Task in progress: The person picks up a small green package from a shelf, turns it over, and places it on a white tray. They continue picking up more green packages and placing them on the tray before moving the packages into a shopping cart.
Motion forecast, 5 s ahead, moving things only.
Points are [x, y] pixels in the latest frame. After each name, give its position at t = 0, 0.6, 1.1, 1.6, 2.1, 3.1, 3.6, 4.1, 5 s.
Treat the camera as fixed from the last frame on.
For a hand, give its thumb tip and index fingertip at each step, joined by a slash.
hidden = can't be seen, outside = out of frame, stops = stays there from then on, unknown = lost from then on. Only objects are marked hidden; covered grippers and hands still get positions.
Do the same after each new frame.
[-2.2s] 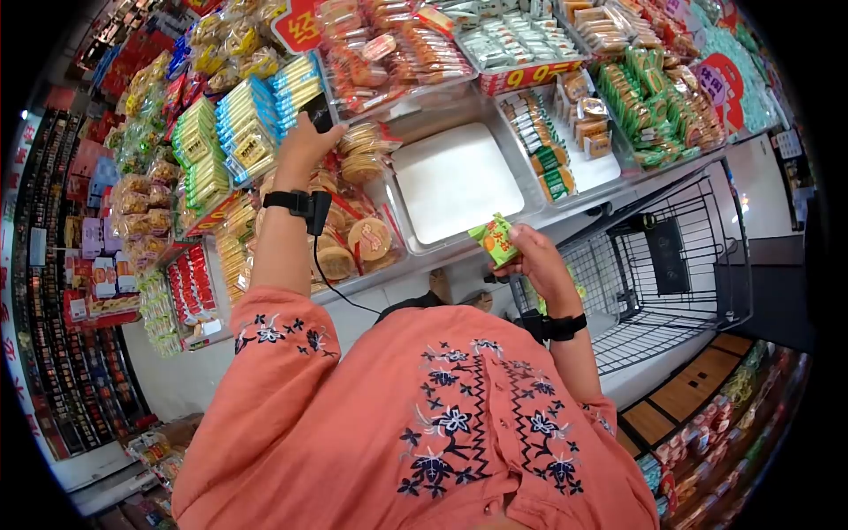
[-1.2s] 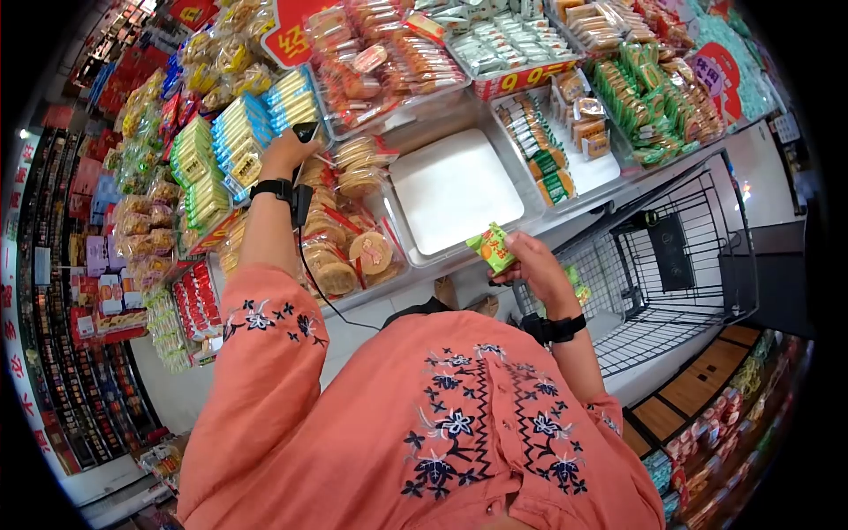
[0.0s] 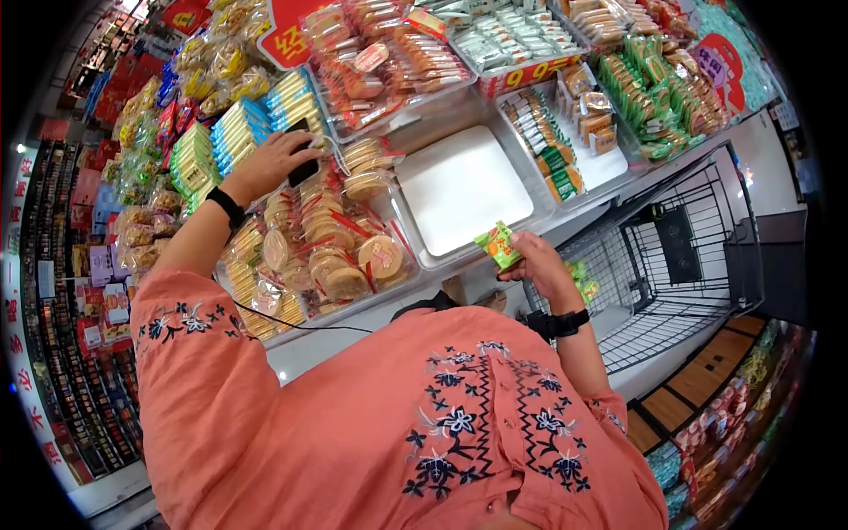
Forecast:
black smartphone: [301, 151] [297, 153] [296, 152] [296, 152] [295, 149] [259, 141] [290, 121] [291, 130] [291, 130]
small green snack packet: [498, 245] [502, 247] [505, 248] [504, 250] [504, 247] [504, 246] [512, 238] [509, 212] [480, 202]
left hand: [285, 160]/[319, 148] [311, 143]/[286, 145] [312, 143]/[285, 139] [315, 141]/[280, 142] [314, 163]/[277, 151] [261, 104]/[265, 114] [311, 137]/[277, 131] [375, 133]/[368, 121] [458, 182]/[464, 185]
right hand: [515, 236]/[505, 245] [519, 239]/[507, 246] [521, 239]/[509, 247] [521, 242]/[509, 249] [520, 236]/[509, 246] [521, 236]/[510, 246] [528, 234]/[517, 238] [522, 222]/[510, 212] [507, 199]/[506, 202]

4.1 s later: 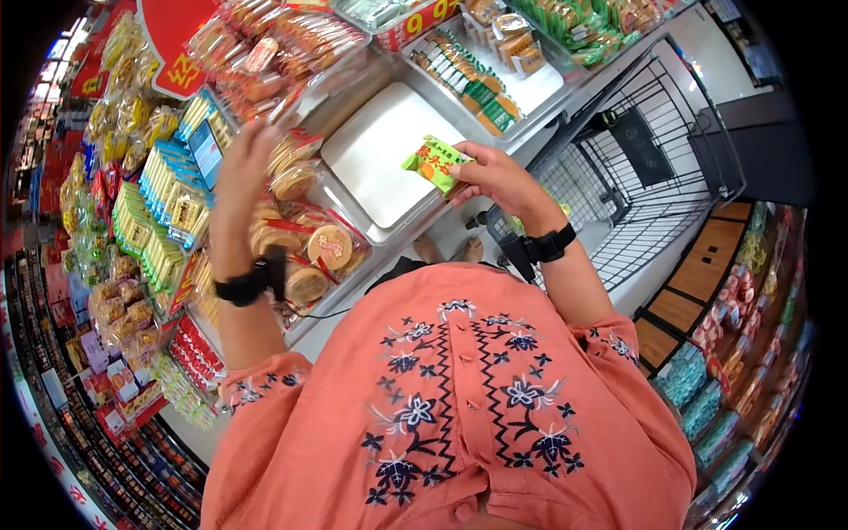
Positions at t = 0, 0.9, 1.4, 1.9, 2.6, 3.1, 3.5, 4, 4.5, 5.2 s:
small green snack packet: [437, 162] [401, 162] [406, 166] [406, 167] [416, 172] [412, 181] [414, 190] [420, 182] [382, 122] [358, 110]
left hand: [270, 131]/[264, 121] [370, 148]/[380, 149] [362, 145]/[375, 151] [376, 155]/[385, 158] [381, 171]/[391, 177] [377, 186]/[382, 184] [379, 181]/[391, 183] [398, 177]/[398, 177] [364, 122]/[365, 121] [342, 114]/[339, 109]
right hand: [453, 167]/[440, 161] [427, 149]/[429, 152] [431, 151]/[435, 155] [433, 154]/[438, 156] [444, 161]/[449, 163] [443, 175]/[447, 177] [444, 179]/[447, 183] [447, 167]/[447, 170] [466, 145]/[458, 141] [493, 171]/[484, 169]

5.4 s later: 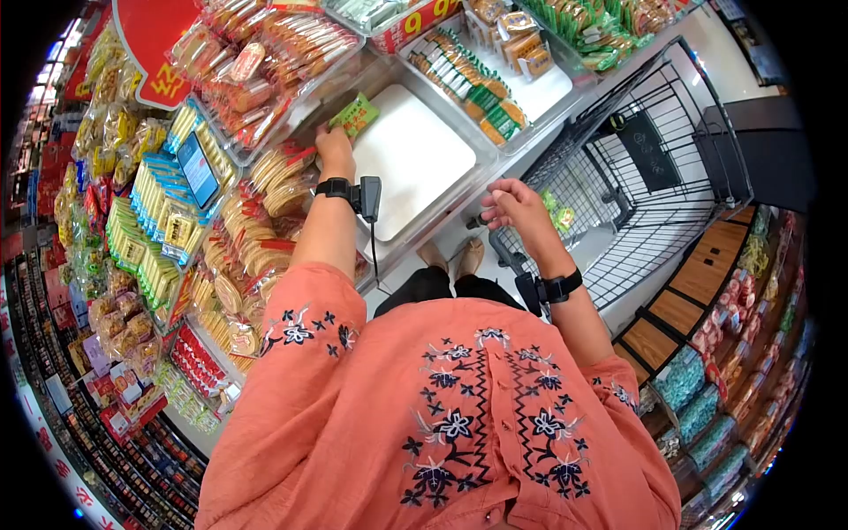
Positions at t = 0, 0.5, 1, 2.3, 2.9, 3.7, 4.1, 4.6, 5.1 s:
small green snack packet: [352, 117] [357, 121] [356, 124] [375, 134] [402, 171] [406, 172] [411, 189] [395, 203] [387, 205]
left hand: [337, 122]/[333, 115] [341, 125]/[335, 123] [338, 128]/[336, 124] [351, 134]/[351, 131] [380, 170]/[381, 169] [417, 183]/[383, 171] [413, 192]/[394, 192] [392, 200]/[385, 203] [379, 196]/[387, 201]
right hand: [498, 193]/[489, 189] [501, 197]/[491, 195] [436, 197]/[436, 189] [412, 211]/[424, 206] [414, 217]/[430, 212] [447, 163]/[449, 157] [445, 163]/[448, 155] [448, 154]/[452, 148] [412, 183]/[419, 173]

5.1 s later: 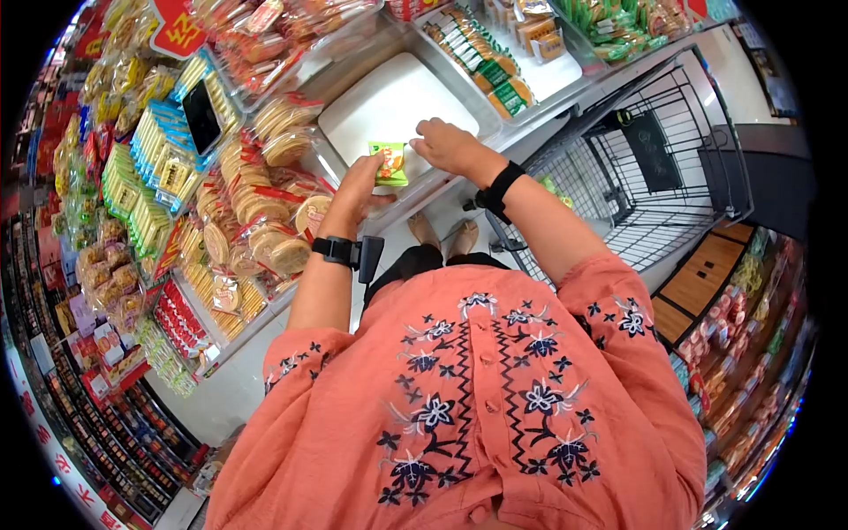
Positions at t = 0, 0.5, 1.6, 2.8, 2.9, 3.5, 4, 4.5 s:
small green snack packet: [387, 163] [390, 164] [365, 164] [489, 132] [485, 133] [491, 129] [491, 129] hidden
white square tray: [398, 123] [396, 120] [400, 120] [505, 109] [506, 108] [510, 103] [510, 102] hidden
left hand: [380, 152]/[387, 160] [379, 155]/[391, 159] [348, 160]/[363, 153] [481, 129]/[469, 114] [475, 130]/[465, 116] [387, 122]/[389, 116] [394, 129]/[399, 128] [381, 124]/[384, 124]
right hand: [414, 143]/[422, 135] [418, 131]/[426, 132] [426, 129]/[420, 124] [554, 159]/[552, 153] stops

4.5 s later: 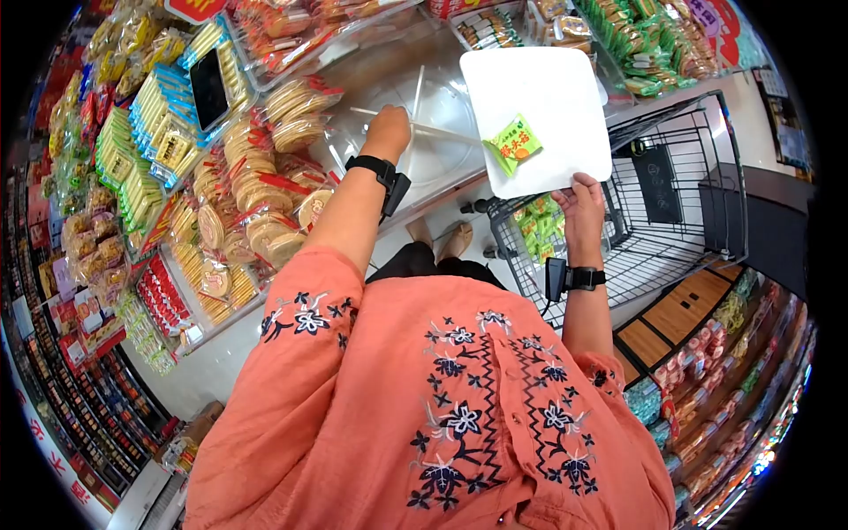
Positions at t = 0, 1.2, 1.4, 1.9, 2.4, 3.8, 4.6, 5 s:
left hand: [399, 121]/[401, 121] [408, 130]/[404, 125] [410, 140]/[406, 133] [410, 143]/[404, 119] [409, 133]/[406, 124] [405, 128]/[393, 119] [400, 160]/[400, 161] [400, 158]/[400, 159]

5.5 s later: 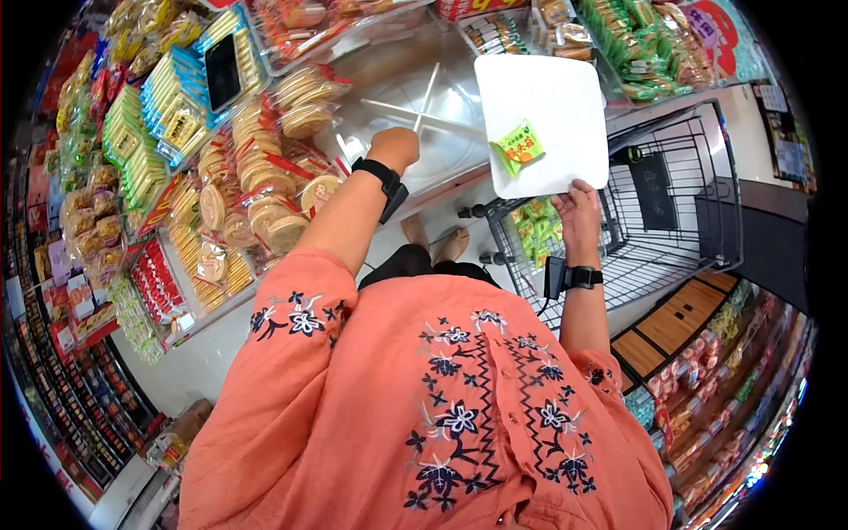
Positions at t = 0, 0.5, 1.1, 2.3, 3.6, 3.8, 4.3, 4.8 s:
small green snack packet: [517, 147] [517, 148] [517, 147] [517, 150] [470, 137] [443, 143] [407, 142] [399, 136]
white square tray: [542, 125] [541, 125] [541, 126] [542, 127] [496, 105] [473, 107] [440, 109] [430, 102]
left hand: [406, 151]/[405, 152] [413, 149]/[404, 146] [403, 150]/[403, 153] [408, 153]/[403, 154] [416, 111]/[423, 119] [405, 118]/[413, 120] [375, 128]/[379, 119] [362, 120]/[366, 115]
right hand: [574, 188]/[573, 180] [574, 187]/[573, 181] [573, 188]/[573, 181] [572, 190]/[572, 183] [554, 166]/[553, 157] [532, 166]/[529, 155] [510, 161]/[502, 151] [517, 132]/[522, 118]

